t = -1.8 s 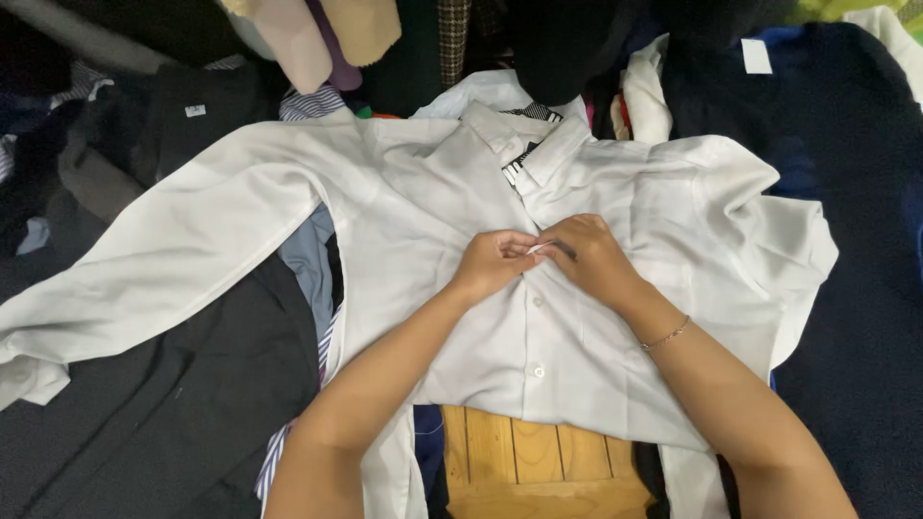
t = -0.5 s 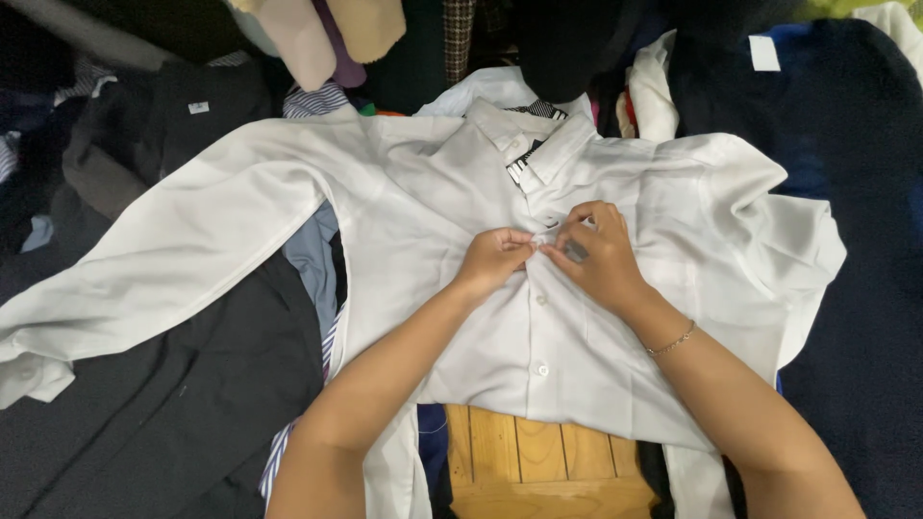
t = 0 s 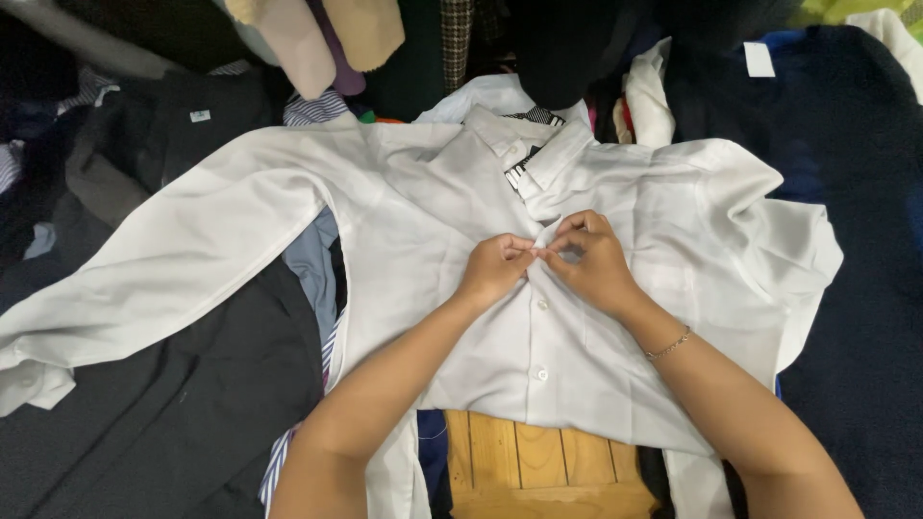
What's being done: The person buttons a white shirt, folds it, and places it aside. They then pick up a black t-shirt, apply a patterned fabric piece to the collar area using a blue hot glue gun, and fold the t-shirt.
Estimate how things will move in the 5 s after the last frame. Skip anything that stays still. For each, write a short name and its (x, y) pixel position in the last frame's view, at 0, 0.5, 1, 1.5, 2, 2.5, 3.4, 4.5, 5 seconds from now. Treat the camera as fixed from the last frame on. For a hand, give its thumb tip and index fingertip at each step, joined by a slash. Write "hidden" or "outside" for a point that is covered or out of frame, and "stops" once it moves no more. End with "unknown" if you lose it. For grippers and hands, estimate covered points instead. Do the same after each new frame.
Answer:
left hand: (532, 255)/(533, 246) (536, 255)/(532, 250) (535, 252)/(532, 249) (535, 252)/(536, 250) (536, 253)/(528, 257) (514, 148)/(522, 135) (491, 134)/(488, 120) (521, 191)/(521, 185) (520, 197)/(525, 195)
right hand: (543, 257)/(550, 255) (541, 257)/(548, 254) (545, 252)/(548, 248) (542, 258)/(544, 252) (563, 236)/(558, 231) (551, 174)/(539, 147) (569, 155)/(571, 145) (542, 213)/(529, 206) (536, 206)/(536, 206)

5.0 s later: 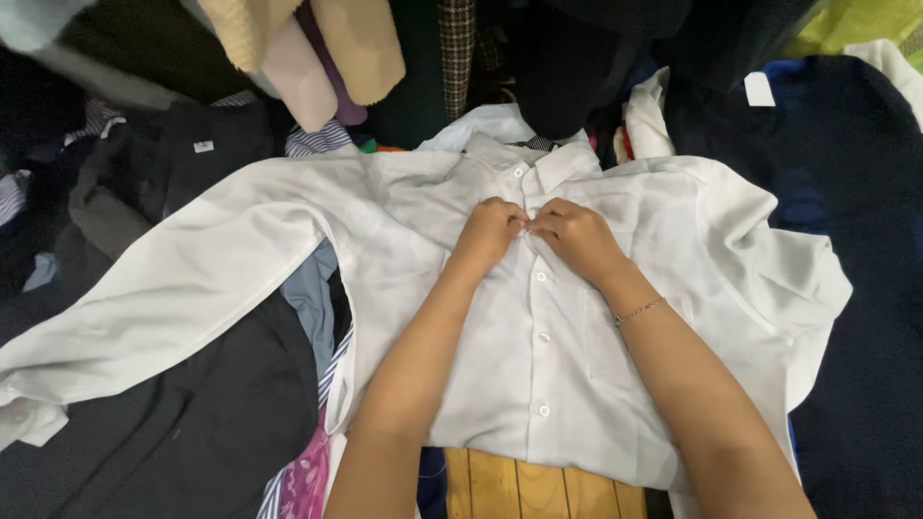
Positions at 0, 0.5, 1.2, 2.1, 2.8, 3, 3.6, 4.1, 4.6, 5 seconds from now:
left hand: (520, 222)/(525, 219) (524, 223)/(527, 224) (523, 215)/(527, 213) (530, 219)/(530, 211) (529, 217)/(532, 213) (527, 220)/(528, 210) (528, 219)/(519, 198) (531, 218)/(523, 196) (525, 221)/(520, 202) (520, 163)/(531, 127)
right hand: (536, 232)/(536, 232) (539, 224)/(541, 224) (532, 222)/(538, 218) (538, 226)/(537, 215) (540, 223)/(538, 218) (541, 221)/(539, 214) (536, 221)/(531, 210) (539, 222)/(541, 216) (545, 220)/(541, 214) (538, 181)/(532, 157)

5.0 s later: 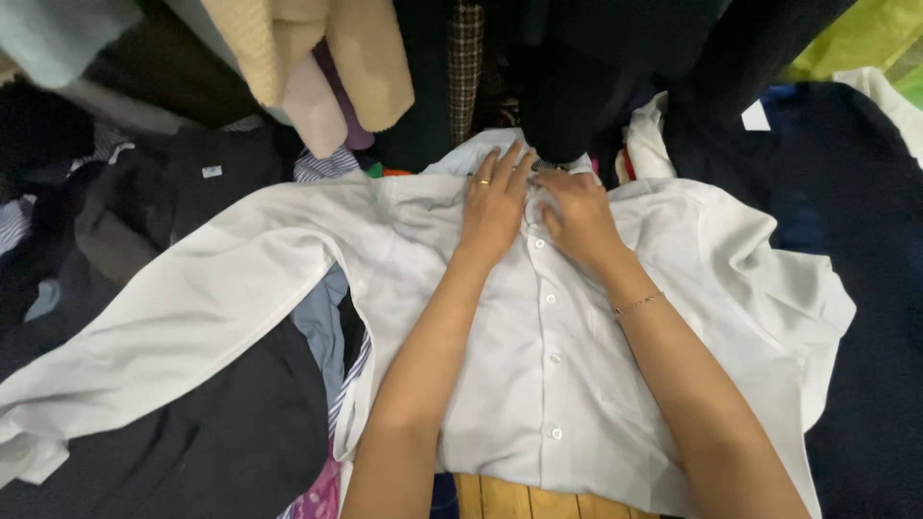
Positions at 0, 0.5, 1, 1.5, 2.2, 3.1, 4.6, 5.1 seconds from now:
left hand: (521, 187)/(532, 153) (515, 204)/(514, 192) (511, 197)/(520, 201) (535, 199)/(544, 188) (548, 211)/(547, 189) (543, 206)/(551, 201) (546, 224)/(549, 189) (544, 219)/(547, 189)
right hand: (539, 205)/(532, 181) (557, 209)/(556, 203) (562, 205)/(560, 202) (542, 215)/(542, 212) (547, 208)/(545, 199) (551, 209)/(548, 204) stops

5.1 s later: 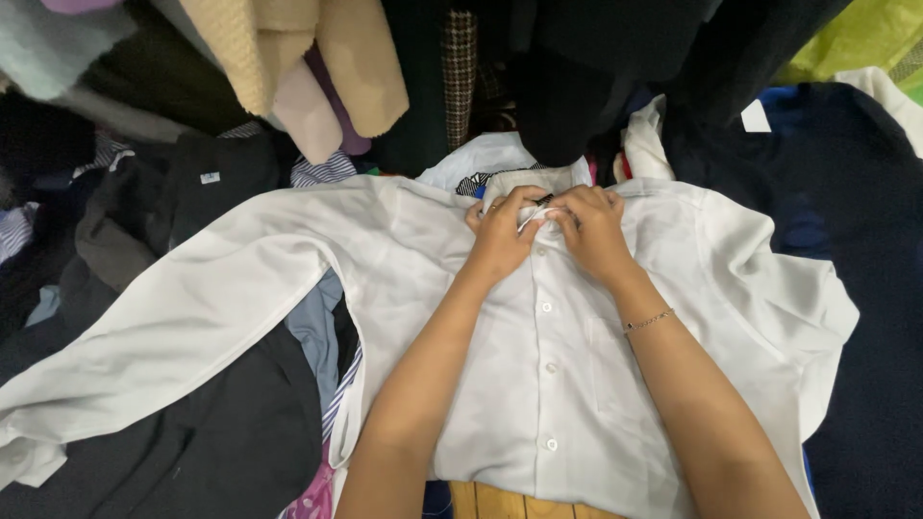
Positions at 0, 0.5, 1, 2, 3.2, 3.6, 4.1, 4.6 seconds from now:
left hand: (540, 223)/(543, 193) (538, 228)/(539, 181) (544, 234)/(542, 179) (530, 212)/(506, 164) (463, 198)/(463, 196) (470, 214)/(452, 174) (480, 213)/(474, 205) (470, 199)/(470, 194)
right hand: (548, 212)/(551, 211) (550, 216)/(552, 218) (549, 220)/(551, 222) (562, 200)/(568, 189) (576, 205)/(593, 202) (591, 210)/(624, 165) (594, 220)/(608, 213) (625, 178)/(639, 168)

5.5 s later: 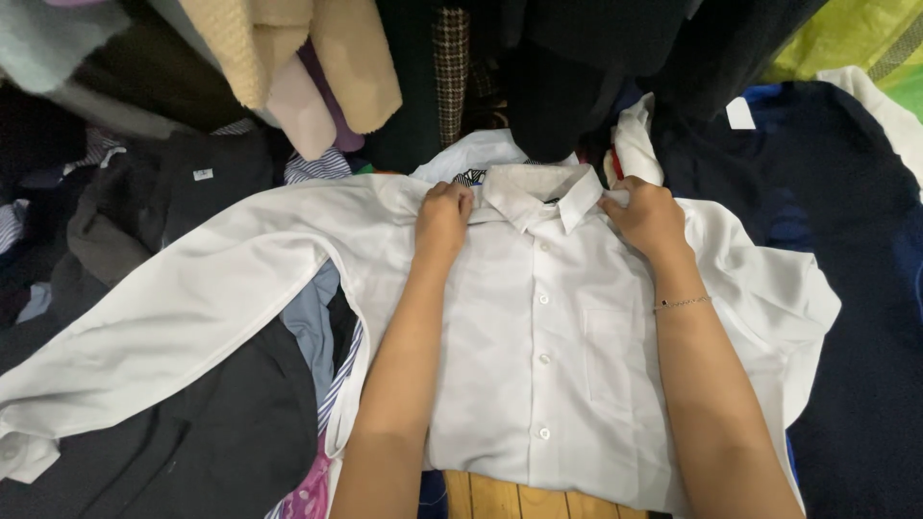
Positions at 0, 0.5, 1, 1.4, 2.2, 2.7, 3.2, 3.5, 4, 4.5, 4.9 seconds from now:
white button-up shirt: (544, 337) (543, 338) (541, 346) (538, 373) (536, 388) (537, 399) (614, 391) (706, 379) (898, 394) (780, 368) (771, 359)
left hand: (469, 198)/(467, 196) (471, 197)/(467, 185) (476, 201)/(453, 206) (467, 306)/(443, 236) (426, 299)/(430, 265) (434, 298)/(443, 290) (540, 343)/(539, 304) (661, 327)/(647, 304) (912, 328)/(888, 290) (811, 224)/(767, 255) (787, 270)/(758, 271)
right hand: (604, 203)/(616, 193) (603, 203)/(615, 193) (593, 211)/(618, 206) (594, 329)/(613, 273) (566, 356)/(585, 305) (593, 362)/(597, 335) (716, 301)/(716, 270) (826, 320)/(847, 312) outside (898, 295)/(913, 255) (895, 260)/(882, 255)

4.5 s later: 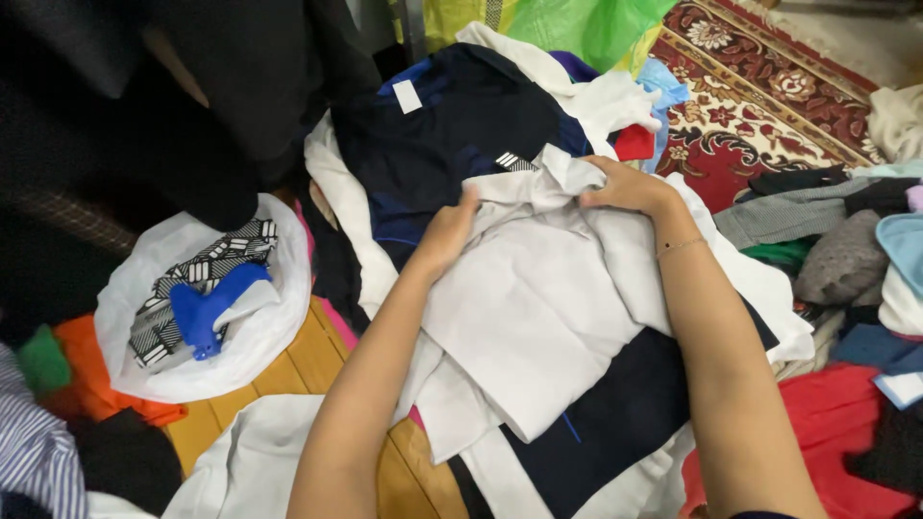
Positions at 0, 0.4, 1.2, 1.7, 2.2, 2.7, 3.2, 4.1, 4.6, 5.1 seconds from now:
white button-up shirt: (534, 303) (532, 295) (526, 290) (506, 264) (500, 256) (488, 235) (476, 232) (497, 227) (497, 226) (503, 221)
left hand: (474, 184)/(479, 216) (493, 223)/(482, 231) (441, 194)/(436, 187) (386, 160)/(405, 141) (368, 167)/(392, 119) (367, 159)/(366, 112) (373, 135)/(377, 129) (430, 141)/(393, 119) (431, 140)/(391, 114) (429, 138)/(394, 110)
right hand: (575, 202)/(578, 162) (572, 170)/(568, 167) (581, 127)/(581, 125) (552, 80)/(545, 72) (513, 90)/(517, 66) (496, 74)/(499, 60) (477, 87)/(489, 77) (535, 91)/(539, 72) (559, 108)/(552, 105) (568, 35)/(571, 21)

